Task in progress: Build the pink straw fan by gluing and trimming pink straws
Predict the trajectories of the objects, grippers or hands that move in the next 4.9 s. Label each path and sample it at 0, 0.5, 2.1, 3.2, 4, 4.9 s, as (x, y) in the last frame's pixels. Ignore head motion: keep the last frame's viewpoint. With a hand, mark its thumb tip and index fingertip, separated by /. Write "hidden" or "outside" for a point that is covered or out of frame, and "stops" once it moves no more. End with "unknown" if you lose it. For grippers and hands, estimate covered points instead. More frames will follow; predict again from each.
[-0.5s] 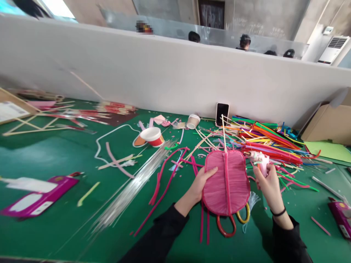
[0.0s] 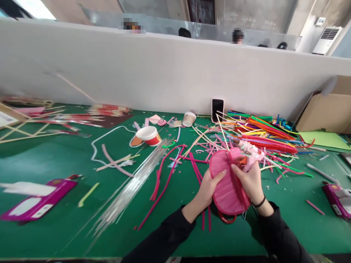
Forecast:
pink woven fan with wooden stick: (230, 183) (232, 186) (228, 174) (228, 176) stops
pink hot glue gun: (252, 154) (251, 156) hidden (260, 149) (256, 152) (255, 152)
left hand: (227, 169)/(225, 163) (228, 172)/(226, 164) (221, 166)/(221, 162) (221, 168)/(219, 163) (221, 167)/(220, 163) (221, 167)/(220, 157)

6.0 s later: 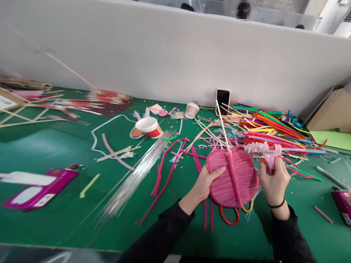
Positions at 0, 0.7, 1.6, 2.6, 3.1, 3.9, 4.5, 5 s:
pink woven fan with wooden stick: (232, 178) (232, 178) (232, 177) (231, 176) (230, 175) (229, 174) (228, 173) (227, 171)
left hand: (226, 167)/(226, 160) (226, 166)/(226, 161) (226, 166)/(224, 161) (225, 166)/(222, 161) (225, 165)/(222, 160) (223, 164)/(221, 159) (222, 164)/(219, 157) (222, 160)/(219, 155)
right hand: (262, 160)/(266, 165) (265, 159)/(268, 165) (267, 159)/(269, 164) (268, 158)/(270, 158) (269, 159)/(271, 156) (270, 159)/(271, 156) (270, 158)/(272, 156) (263, 161)/(265, 164)

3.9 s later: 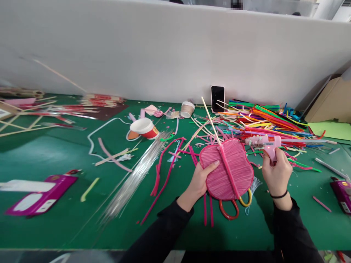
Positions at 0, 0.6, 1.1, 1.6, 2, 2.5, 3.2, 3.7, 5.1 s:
pink hot glue gun: (267, 142) (267, 143) (269, 149) (267, 153) (265, 154) stops
right hand: (267, 153)/(268, 151) (267, 153)/(269, 151) (259, 155)/(262, 158) (256, 157)/(254, 153) (257, 159)/(253, 155) (257, 160)/(255, 160) (256, 162)/(257, 169) stops

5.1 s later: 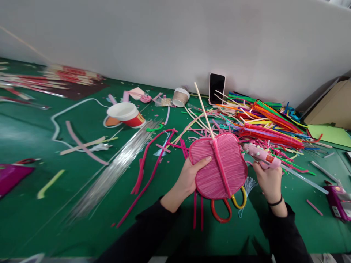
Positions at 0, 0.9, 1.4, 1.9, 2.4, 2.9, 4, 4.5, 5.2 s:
pink woven fan with wooden stick: (218, 167) (217, 165) (216, 164) (216, 165) (216, 163) (217, 165) (215, 162) (214, 162) (212, 159)
left hand: (213, 158)/(209, 151) (212, 155)/(207, 147) (210, 154)/(206, 147) (210, 154)/(206, 147) (210, 153)/(205, 147) (211, 154)/(206, 147) (207, 152)/(204, 145) (207, 152)/(202, 145) (203, 150)/(199, 146)
right hand: (255, 161)/(255, 169) (256, 162)/(257, 172) (255, 162)/(256, 170) (255, 163)/(256, 171) (253, 161)/(252, 161) (255, 161)/(255, 162) (254, 162)/(255, 166) (254, 162)/(254, 166) (253, 162)/(255, 169)

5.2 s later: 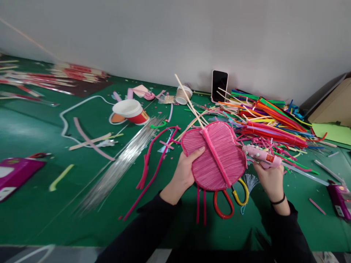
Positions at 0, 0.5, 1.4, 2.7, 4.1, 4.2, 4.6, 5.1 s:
pink woven fan with wooden stick: (214, 156) (212, 154) (209, 150) (176, 138) (213, 172) stops
pink hot glue gun: (264, 156) (263, 156) (272, 140) (278, 176) stops
long pink fuzzy straw: hidden hidden hidden hidden hidden hidden (306, 107) (317, 89)
left hand: (206, 147)/(202, 143) (204, 145)/(199, 140) (201, 142)/(197, 138) (163, 131)/(167, 126) (245, 129)/(249, 123) (253, 125)/(256, 120) (270, 134)/(272, 123) (256, 123)/(261, 118)
right hand: (256, 160)/(257, 166) (255, 160)/(257, 167) (260, 148)/(268, 156) (283, 169)/(286, 167) (277, 118)/(273, 118) (284, 116)/(281, 115) (296, 89)/(294, 88) (320, 47)/(317, 50)

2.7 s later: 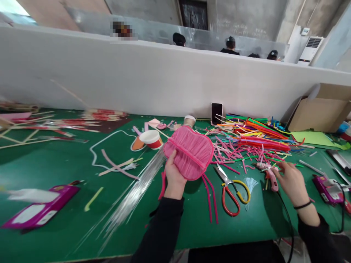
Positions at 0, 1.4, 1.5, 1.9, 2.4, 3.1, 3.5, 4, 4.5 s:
pink woven fan with wooden stick: (189, 153) (219, 177) (219, 177) (219, 177) (219, 177) (220, 176) (224, 160) (220, 158) (223, 159)
long pink fuzzy straw: hidden hidden hidden (274, 120) (267, 111) (296, 148) (284, 147) (277, 173) (286, 181)
left hand: (178, 150)/(180, 146) (238, 140)/(240, 135) (244, 136)/(246, 133) (258, 142)/(258, 134) (246, 135)/(249, 131) (215, 154)/(216, 136) (221, 148)/(214, 121) (217, 148)/(216, 121) (219, 148)/(212, 120)
right hand: (272, 167)/(276, 166) (262, 130)/(259, 130) (265, 127)/(263, 127) (265, 110)/(264, 109) (261, 95)/(262, 96) (279, 138)/(274, 129) (262, 145)/(259, 145) (238, 161)/(237, 160) (286, 187)/(292, 189)

